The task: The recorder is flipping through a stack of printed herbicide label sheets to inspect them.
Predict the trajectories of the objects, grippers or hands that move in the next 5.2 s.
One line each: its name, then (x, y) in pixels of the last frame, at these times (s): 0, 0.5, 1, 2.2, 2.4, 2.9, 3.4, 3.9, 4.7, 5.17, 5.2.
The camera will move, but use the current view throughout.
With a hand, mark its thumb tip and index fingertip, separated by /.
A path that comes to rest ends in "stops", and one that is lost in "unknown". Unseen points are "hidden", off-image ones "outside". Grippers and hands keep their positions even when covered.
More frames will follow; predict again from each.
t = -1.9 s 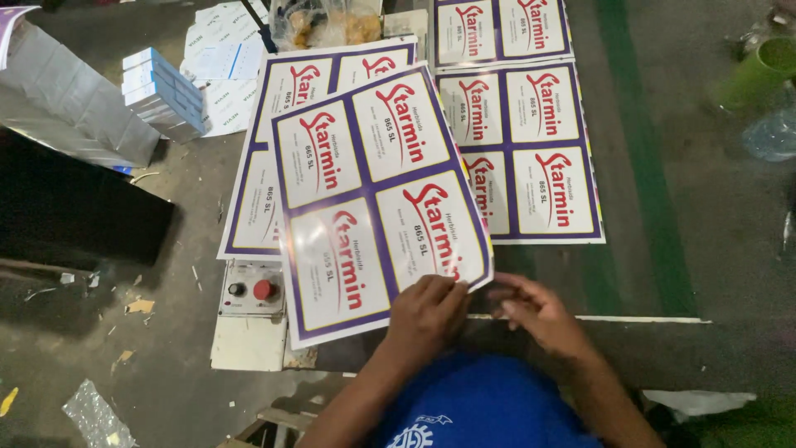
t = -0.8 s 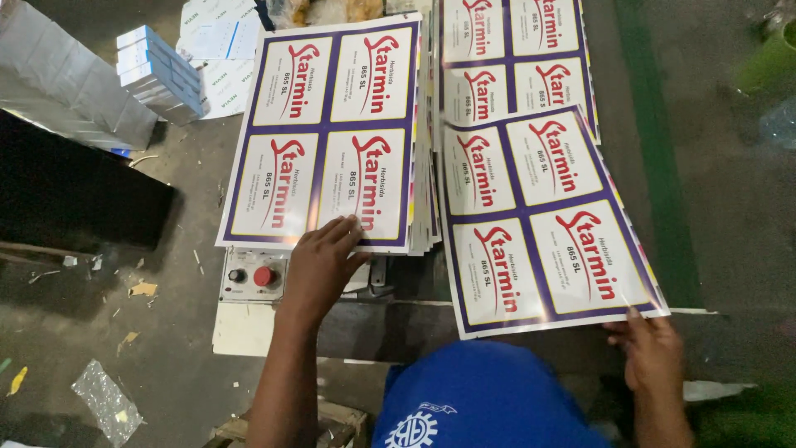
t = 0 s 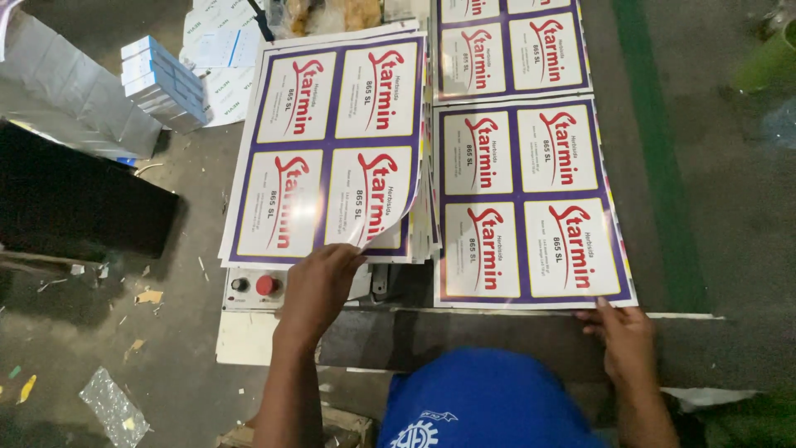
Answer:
Starmin label sheet: (522, 199) (495, 43) stops
Starmin label sheet: (330, 144) (336, 152) (413, 198) (550, 223) (543, 205) (535, 199) (522, 158) (507, 136) (460, 32) stops
Starmin label sheet: hidden (252, 148) (252, 148) (339, 151) (339, 158) (327, 157) (316, 156) (316, 145) (298, 105) (288, 129) (274, 130)
left hand: (361, 259)/(356, 256) (378, 266)/(376, 254) (504, 318)/(500, 291) (373, 250)/(369, 243) (377, 253)/(374, 246) (369, 255)/(366, 247) (370, 257)/(367, 251) (370, 256)/(367, 250) (375, 243)/(370, 226) (465, 264)/(457, 242) (466, 268)/(458, 244)
right hand: (601, 300)/(596, 294) (590, 290)/(592, 277) (524, 291)/(515, 281) (642, 332)/(637, 322) (624, 315)/(620, 306) (608, 306)/(605, 300) (590, 247)/(591, 241) (576, 229)/(576, 223) (531, 171)/(531, 165) (487, 246)/(477, 237) (491, 244)/(482, 235)

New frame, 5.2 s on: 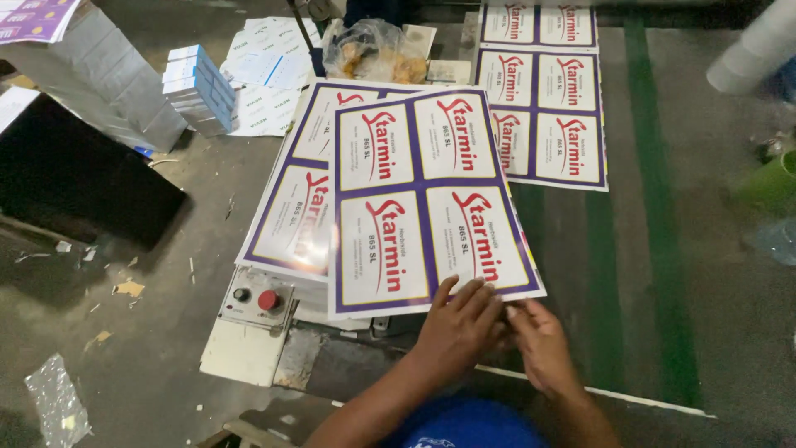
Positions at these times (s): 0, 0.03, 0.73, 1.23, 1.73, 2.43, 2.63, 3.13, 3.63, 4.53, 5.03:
Starmin label sheet: (420, 187) (408, 188) (342, 223) (539, 211) (554, 158) (620, 109) (620, 109) (620, 109) (620, 109) (620, 109) hidden
Starmin label sheet: (305, 168) (305, 168) (305, 168) (305, 168) (305, 168) (396, 167) (398, 168) (505, 191) (570, 207) (619, 116) (619, 116)
Starmin label sheet: hidden hidden hidden hidden hidden (409, 246) (409, 246) (409, 246) (409, 246) (392, 161) (468, 205)
black control knob: (241, 294) (241, 294) (238, 287) (243, 286) (265, 286) stops
left hand: (497, 327)/(494, 303) (498, 332)/(495, 306) (245, 287)/(228, 289) (248, 286)/(234, 287) (373, 315)/(353, 263) (344, 255)/(337, 250) (352, 248)/(337, 249) (499, 323)/(504, 291) (390, 294)/(388, 267) (411, 274)/(406, 267) (510, 319)/(499, 317)
right hand: (511, 310)/(501, 299) (516, 310)/(507, 298) (518, 305)/(516, 294) (622, 327)/(622, 323) (598, 247)/(595, 244) (577, 304)/(574, 293) (537, 303)/(533, 290) (509, 293)/(500, 288) (587, 302)/(580, 298) (536, 284)/(530, 273) (518, 320)/(504, 315)

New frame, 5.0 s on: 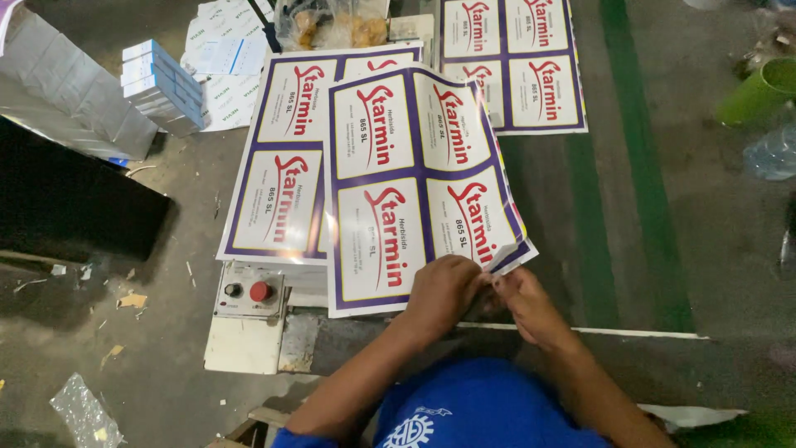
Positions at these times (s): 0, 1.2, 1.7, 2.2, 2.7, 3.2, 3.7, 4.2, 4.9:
Starmin label sheet: (420, 174) (517, 156) (507, 106) (510, 58) (510, 58) (510, 58) (510, 58) (510, 58) hidden
Starmin label sheet: (305, 147) (193, 150) (214, 169) (386, 190) (513, 191) (516, 178) (511, 136) (522, 73) (522, 73)
Starmin label sheet: hidden (330, 151) (330, 151) (330, 151) (330, 151) (335, 148) (332, 147) (407, 167) (525, 209)
left hand: (483, 280)/(472, 279) (74, 274)/(66, 276) (172, 267)/(167, 272) (492, 285)/(500, 256) (418, 272)/(408, 247) (363, 268)/(364, 255) (337, 246)/(334, 239) (480, 298)/(481, 275) (380, 273)/(376, 244)
right hand: (495, 279)/(482, 276) (563, 237)/(561, 228) (554, 184)/(551, 180) (512, 276)/(497, 261) (596, 289)/(590, 281) (577, 267)/(572, 264) (568, 217)/(561, 213) (490, 289)/(479, 281) (608, 309)/(605, 307)

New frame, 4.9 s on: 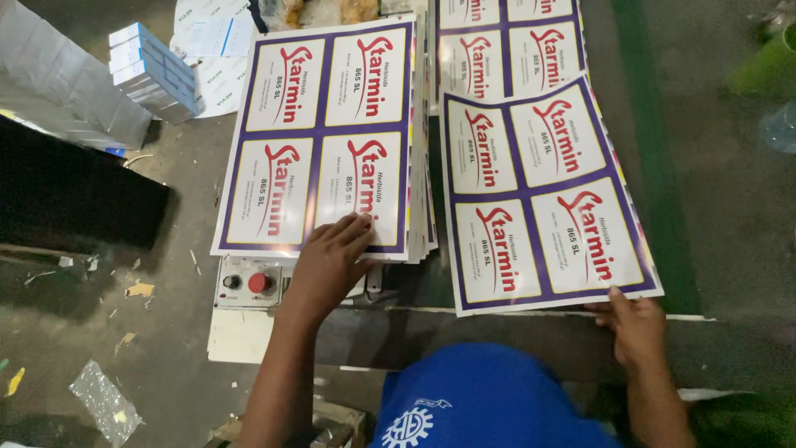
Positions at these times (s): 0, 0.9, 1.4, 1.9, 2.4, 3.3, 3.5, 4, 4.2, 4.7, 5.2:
Starmin label sheet: (525, 194) (507, 33) (507, 33) (507, 33) (507, 33) (507, 33) (507, 33) hidden hidden hidden hidden
Starmin label sheet: (320, 132) (316, 134) (393, 165) (491, 186) (529, 209) (512, 66) stops
Starmin label sheet: hidden (375, 219) (375, 219) (375, 219) (320, 132) (375, 178) (397, 178) (485, 198) (516, 210) (530, 214) (513, 186)
Starmin label sheet: hidden hidden hidden hidden hidden (267, 143) (267, 143) (267, 143) (267, 143) (317, 127) (351, 153)
left hand: (375, 262)/(370, 232) (329, 229)/(328, 217) (485, 304)/(487, 276) (392, 271)/(381, 230) (359, 244)/(358, 233) (465, 290)/(463, 277) (498, 306)/(495, 282) (383, 257)/(372, 228) (370, 263)/(366, 229) (351, 234)/(349, 229) (388, 250)/(385, 246)
right hand: (612, 290)/(608, 289) (579, 259)/(578, 249) (495, 281)/(481, 275) (591, 293)/(584, 285) (614, 315)/(611, 311) (527, 291)/(522, 270) (510, 294)/(494, 282) (592, 295)/(587, 290) (615, 306)/(609, 297) (619, 320)/(615, 311) (589, 280)/(585, 278)

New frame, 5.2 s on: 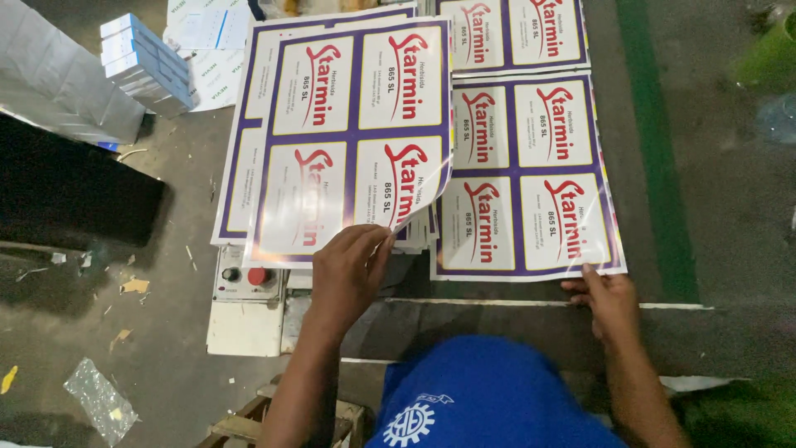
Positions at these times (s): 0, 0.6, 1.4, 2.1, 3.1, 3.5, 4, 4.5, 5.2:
Starmin label sheet: (515, 172) (516, 37) (516, 37) (516, 37) (516, 37) (516, 37) hidden hidden hidden
Starmin label sheet: (352, 137) (395, 169) (522, 196) (527, 200) (521, 103) stops
Starmin label sheet: (249, 131) (249, 131) (249, 131) (324, 117) (311, 134) (375, 160) (462, 171) (531, 192) (512, 141)
Starmin label sheet: hidden hidden hidden (380, 206) (380, 206) (380, 206) (380, 206) (323, 123) (328, 137)
left hand: (388, 238)/(385, 233) (497, 290)/(495, 275) (372, 250)/(368, 216) (337, 208)/(324, 207) (250, 180)/(250, 183) (470, 279)/(475, 254) (405, 253)/(398, 229) (355, 244)/(353, 234) (301, 225)/(298, 218)
right hand: (588, 268)/(584, 266) (521, 298)/(509, 273) (623, 291)/(619, 283) (607, 307)/(605, 301) (572, 278)/(568, 263) (502, 279)/(493, 256) (573, 276)/(566, 270) (614, 294)/(612, 289) (589, 263)/(590, 253)

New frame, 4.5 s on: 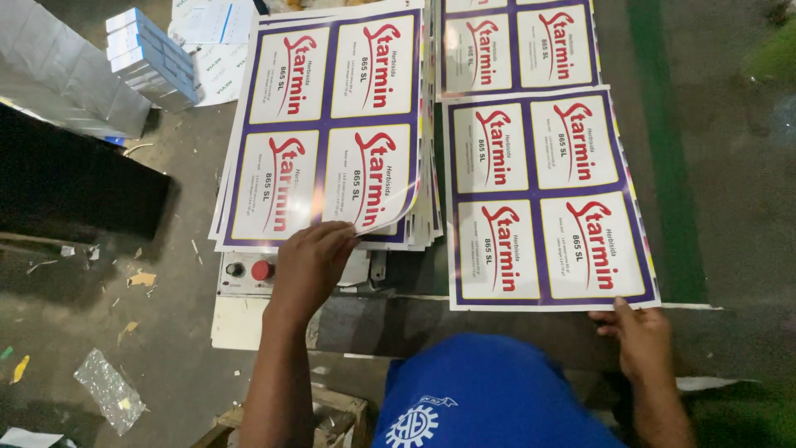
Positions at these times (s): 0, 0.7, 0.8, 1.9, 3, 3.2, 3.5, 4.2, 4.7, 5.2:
Starmin label sheet: (535, 195) (516, 143) (516, 143) (516, 143) (516, 143) (516, 143) (516, 143) hidden hidden hidden
Starmin label sheet: (325, 124) (329, 140) (335, 134) (540, 205) (503, 64) stops
Starmin label sheet: hidden (368, 187) (368, 187) (368, 187) (330, 137) (363, 160) (416, 163) (524, 196) (527, 212) (517, 173)
Starmin label sheet: hidden hidden hidden hidden hidden (243, 136) (243, 136) (243, 136) (325, 135) (334, 153)
left hand: (356, 246)/(354, 236) (301, 228)/(298, 221) (362, 249)/(361, 237) (361, 255)/(354, 227) (357, 248)/(354, 237) (428, 278)/(427, 267) (503, 306)/(505, 278) (373, 256)/(367, 225) (358, 240)/(356, 234) (360, 250)/(357, 243)
right hand: (618, 299)/(616, 294) (593, 267)/(594, 257) (575, 273)/(574, 263) (625, 309)/(621, 299) (591, 277)/(582, 269) (568, 280)/(560, 267) (522, 284)/(513, 270) (613, 300)/(611, 291) (607, 321)/(604, 313) (593, 277)/(588, 277)

